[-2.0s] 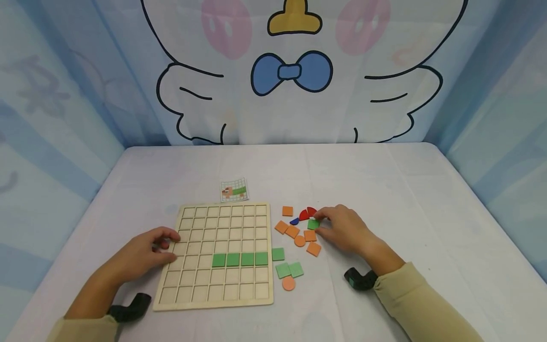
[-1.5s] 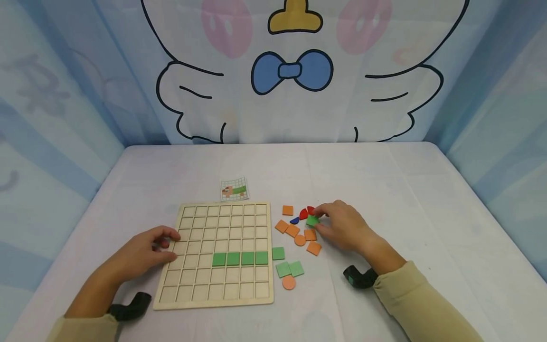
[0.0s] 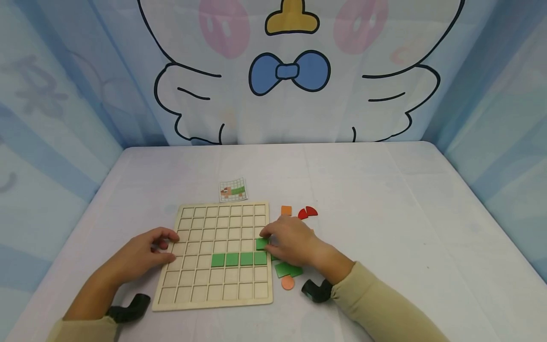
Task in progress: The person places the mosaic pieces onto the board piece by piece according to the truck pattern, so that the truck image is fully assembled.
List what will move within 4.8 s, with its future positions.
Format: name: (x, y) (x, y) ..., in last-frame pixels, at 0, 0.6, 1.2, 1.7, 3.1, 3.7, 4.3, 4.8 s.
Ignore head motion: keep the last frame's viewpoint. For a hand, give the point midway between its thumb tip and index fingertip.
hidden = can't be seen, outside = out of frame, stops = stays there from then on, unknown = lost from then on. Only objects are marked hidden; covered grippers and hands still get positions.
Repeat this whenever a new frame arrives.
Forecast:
right hand: (265, 241) (264, 241) (264, 240) (274, 235) (277, 244) stops

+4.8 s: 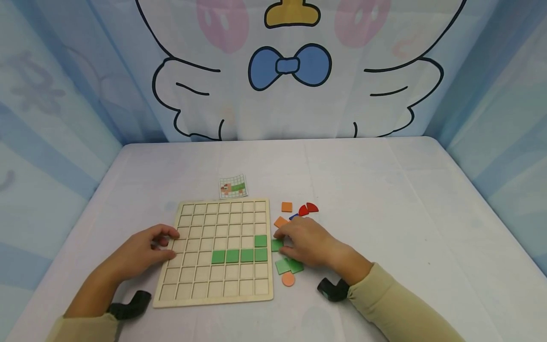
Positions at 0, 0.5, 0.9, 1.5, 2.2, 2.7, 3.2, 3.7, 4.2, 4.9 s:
green square tile: (277, 245) (269, 239) (258, 237) (248, 241) stops
right hand: (279, 243) (272, 237) (260, 234) (249, 240) (248, 239) (249, 239) (249, 240) (262, 236) (276, 243) (284, 253)

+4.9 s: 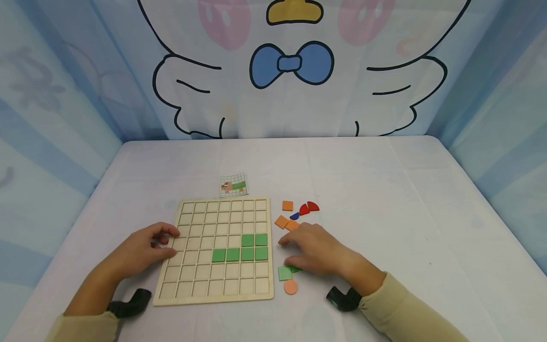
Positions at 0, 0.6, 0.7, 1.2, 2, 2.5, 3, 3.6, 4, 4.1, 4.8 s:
green square tile: (285, 273) (283, 272) (283, 271) (281, 259) (279, 254) (279, 252) (276, 248) (252, 242) (241, 241) (240, 241) (234, 241)
right hand: (284, 252) (283, 260) (282, 259) (280, 255) (281, 251) (281, 250) (277, 246) (254, 241) (242, 239) (241, 239) (235, 237)

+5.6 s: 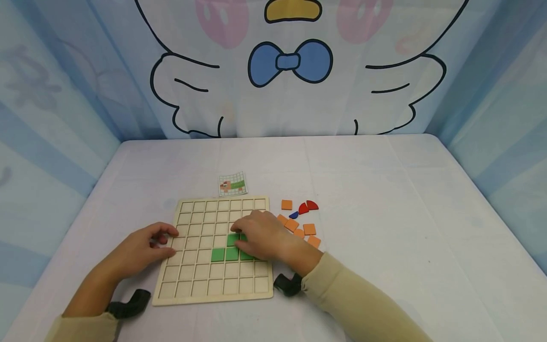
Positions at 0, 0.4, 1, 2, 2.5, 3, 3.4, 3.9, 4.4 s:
green square tile: (294, 266) (294, 266) (294, 266) (294, 266) (294, 262) (291, 258) (287, 254) (285, 253) (278, 248)
right hand: (235, 236) (245, 234) (267, 233) (289, 246) (293, 252) (290, 250) (288, 249) (290, 251) (283, 246)

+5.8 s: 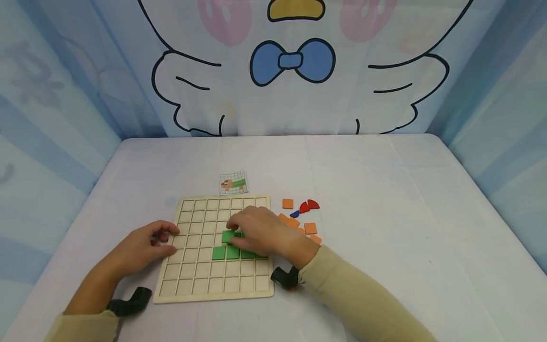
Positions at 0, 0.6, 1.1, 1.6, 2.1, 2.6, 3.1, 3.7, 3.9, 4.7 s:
right hand: (231, 234) (226, 235) (223, 235) (223, 235) (232, 224) (253, 225) (274, 232) (302, 229) (308, 227) (313, 225)

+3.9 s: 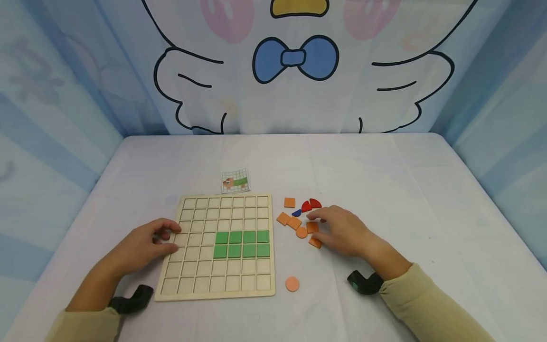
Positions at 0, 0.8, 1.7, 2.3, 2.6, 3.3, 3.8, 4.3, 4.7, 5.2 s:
orange square tile: (313, 227) (311, 227) (312, 226) (293, 225) (275, 228) (237, 238) (215, 244) (208, 251) stops
right hand: (310, 226) (315, 224) (315, 225) (296, 224) (280, 227) (240, 237) (218, 242) (211, 249) stops

